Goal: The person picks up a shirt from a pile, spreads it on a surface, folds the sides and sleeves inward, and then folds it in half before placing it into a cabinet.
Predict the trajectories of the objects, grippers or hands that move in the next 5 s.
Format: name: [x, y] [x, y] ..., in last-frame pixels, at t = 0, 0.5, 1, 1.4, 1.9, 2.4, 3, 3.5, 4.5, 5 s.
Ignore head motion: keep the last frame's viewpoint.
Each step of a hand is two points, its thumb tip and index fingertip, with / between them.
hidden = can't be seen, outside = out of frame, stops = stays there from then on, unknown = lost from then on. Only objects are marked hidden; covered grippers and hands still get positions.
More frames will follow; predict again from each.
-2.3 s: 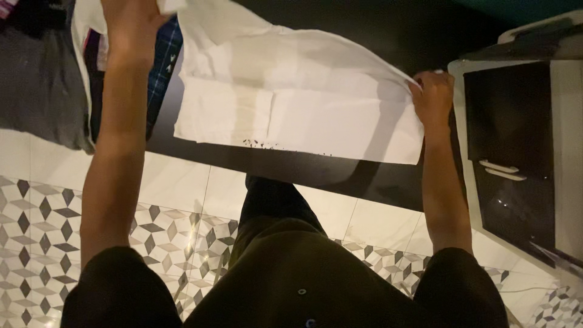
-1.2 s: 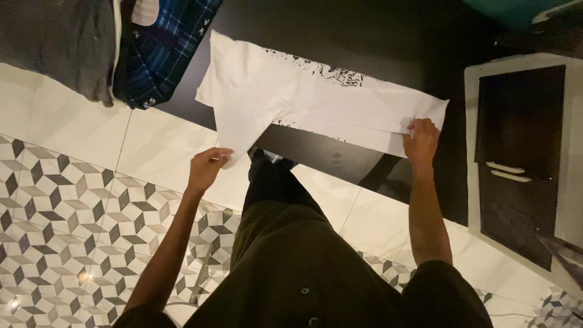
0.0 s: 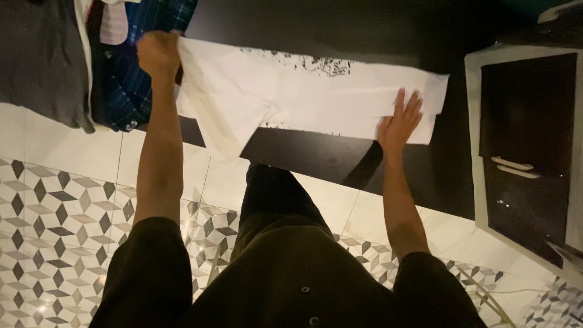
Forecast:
white T-shirt with black print: [308, 96] [300, 78] [293, 76] [294, 75] [295, 74] [306, 70] [320, 63] [318, 60] [303, 57] [300, 60]
left hand: [175, 31]/[168, 42] [229, 75]/[217, 62] [241, 106]/[241, 94] [236, 110]/[237, 100] [238, 109]/[237, 102] [262, 68]/[254, 41] [261, 59]/[253, 34] [219, 41]/[204, 20] [229, 117]/[222, 114] [224, 114]/[222, 109]
right hand: [389, 110]/[403, 89] [408, 94]/[410, 76] [420, 84]/[420, 79] [413, 106]/[417, 104] [407, 105]/[410, 101] [340, 69]/[352, 45] [398, 58]/[420, 38] [401, 55]/[423, 34] [305, 104]/[308, 89] [265, 103]/[266, 93]

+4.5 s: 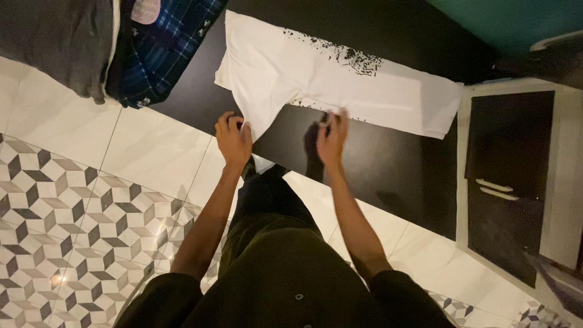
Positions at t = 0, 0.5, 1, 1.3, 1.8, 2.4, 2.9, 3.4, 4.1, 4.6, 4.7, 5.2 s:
white T-shirt with black print: [332, 79] [330, 82] [326, 77] [320, 75] [317, 78] [319, 77] [326, 76] [325, 69] [321, 81] [308, 83] stops
left hand: [248, 125]/[242, 120] [244, 121]/[242, 115] [234, 116]/[239, 118] [225, 114]/[231, 117] [218, 120]/[224, 125] [215, 124]/[219, 112] [217, 83]/[220, 78] [218, 25]/[214, 24] [259, 82]/[250, 53] [238, 84]/[227, 54] stops
right hand: [323, 124]/[329, 111] [287, 117]/[288, 108] [271, 102]/[265, 103] [260, 96]/[254, 97] [259, 97]/[259, 101] [280, 124]/[280, 117] [291, 96]/[291, 92] [293, 54]/[293, 55] [345, 110]/[362, 92] [384, 119]/[404, 106] [391, 118]/[410, 107] [404, 111]/[419, 108]

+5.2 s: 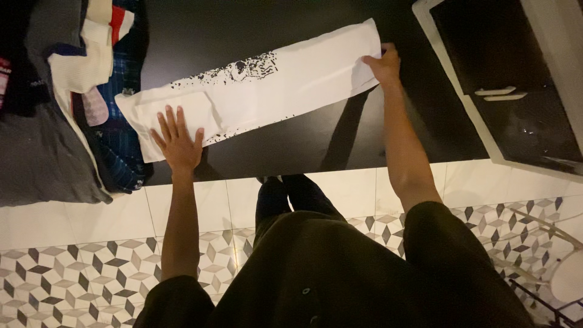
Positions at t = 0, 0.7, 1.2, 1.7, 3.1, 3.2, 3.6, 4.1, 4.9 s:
white T-shirt with black print: [257, 89] [268, 93] [251, 108] [241, 105] [228, 96] [225, 90] [225, 86] [227, 101] [225, 120]
left hand: [202, 129]/[178, 109] [232, 127]/[218, 105] [261, 126]/[246, 106] [268, 127]/[247, 112] [255, 122]/[246, 106] [251, 121]/[243, 103] [234, 121]/[220, 94] [199, 142]/[195, 135] [205, 185]/[202, 182]
right hand: [365, 59]/[379, 47] [375, 45]/[373, 40] [269, 87]/[272, 62] [206, 123]/[208, 95] [251, 95]/[247, 66] [254, 94]/[254, 63] [255, 116]/[276, 90] [263, 164]/[270, 148] [267, 174]/[271, 172]

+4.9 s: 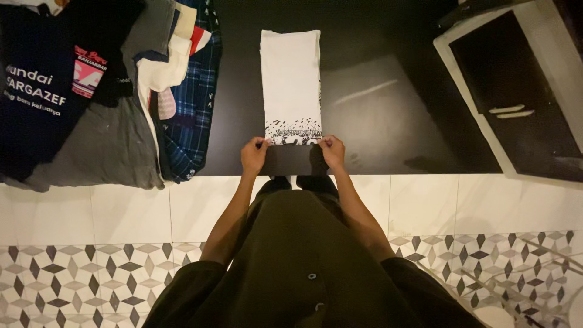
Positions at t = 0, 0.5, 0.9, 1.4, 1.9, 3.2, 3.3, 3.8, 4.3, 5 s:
white T-shirt with black print: [291, 87] [290, 90] [287, 93] [277, 95] [270, 97] [271, 95] [272, 94] [274, 99] [273, 97] [276, 86]
left hand: [268, 140]/[264, 140] [269, 137]/[265, 138] [265, 133]/[261, 134] [255, 121]/[250, 123] [249, 106]/[245, 110] [247, 60]/[244, 63] [247, 58]/[244, 63] [247, 60]/[242, 65] [277, 85]/[273, 64] [257, 101]/[266, 80]
right hand: [318, 139]/[320, 140] [316, 133]/[317, 135] [314, 128]/[317, 131] [303, 122]/[307, 126] [294, 106]/[299, 109] [273, 90]/[269, 76] [266, 100]/[260, 82] [282, 89]/[282, 64] [281, 84]/[280, 61] [292, 106]/[280, 86]

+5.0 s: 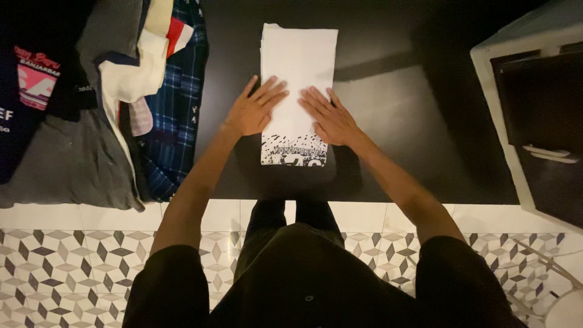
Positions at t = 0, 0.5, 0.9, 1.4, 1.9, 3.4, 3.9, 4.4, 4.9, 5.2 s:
white T-shirt with black print: [297, 96] [297, 95] [297, 93] [298, 96] [301, 64] [296, 63] [294, 62] [296, 62] [301, 101] [306, 142]
left hand: [272, 112]/[285, 88] [261, 126]/[281, 100] [263, 130]/[279, 100] [274, 128]/[285, 103] [268, 79]/[263, 80] [261, 51]/[258, 48] [291, 71]/[282, 49] [303, 72]/[286, 39] [308, 116]/[292, 84] [310, 154]/[297, 124]
right hand: [315, 121]/[302, 96] [331, 127]/[308, 101] [323, 126]/[307, 100] [313, 135]/[303, 107] [330, 79]/[327, 81] [328, 46]/[333, 44] [293, 88]/[293, 67] [307, 67]/[322, 41] [313, 109]/[331, 85] [316, 149]/[335, 127]

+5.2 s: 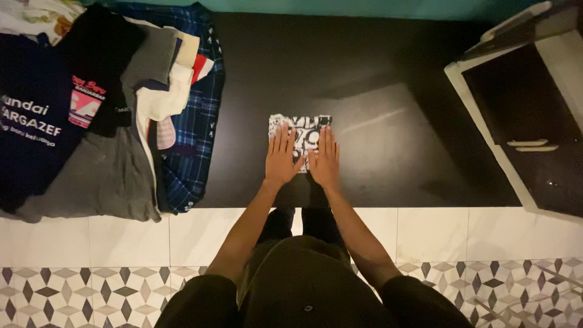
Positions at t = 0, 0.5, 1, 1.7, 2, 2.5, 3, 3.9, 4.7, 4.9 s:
white T-shirt with black print: [301, 143] [302, 175] [303, 180] [305, 171] [313, 151] [307, 162] [309, 185] [337, 209] [450, 178] [489, 165]
left hand: [305, 153]/[291, 128] [306, 186]/[295, 161] [302, 199]/[297, 174] [298, 171]/[293, 159] [291, 151]/[304, 142] [257, 158]/[279, 143] [272, 176]/[287, 166] [300, 194]/[312, 193] [425, 172]/[426, 156] [463, 157]/[462, 141]
right hand: [310, 149]/[324, 130] [315, 184]/[329, 165] [311, 189]/[330, 176] [314, 173]/[317, 156] [300, 176]/[298, 152] [351, 168]/[361, 145] [348, 175]/[331, 165] [387, 211]/[363, 196] [483, 197]/[475, 179] [528, 181]/[518, 167]

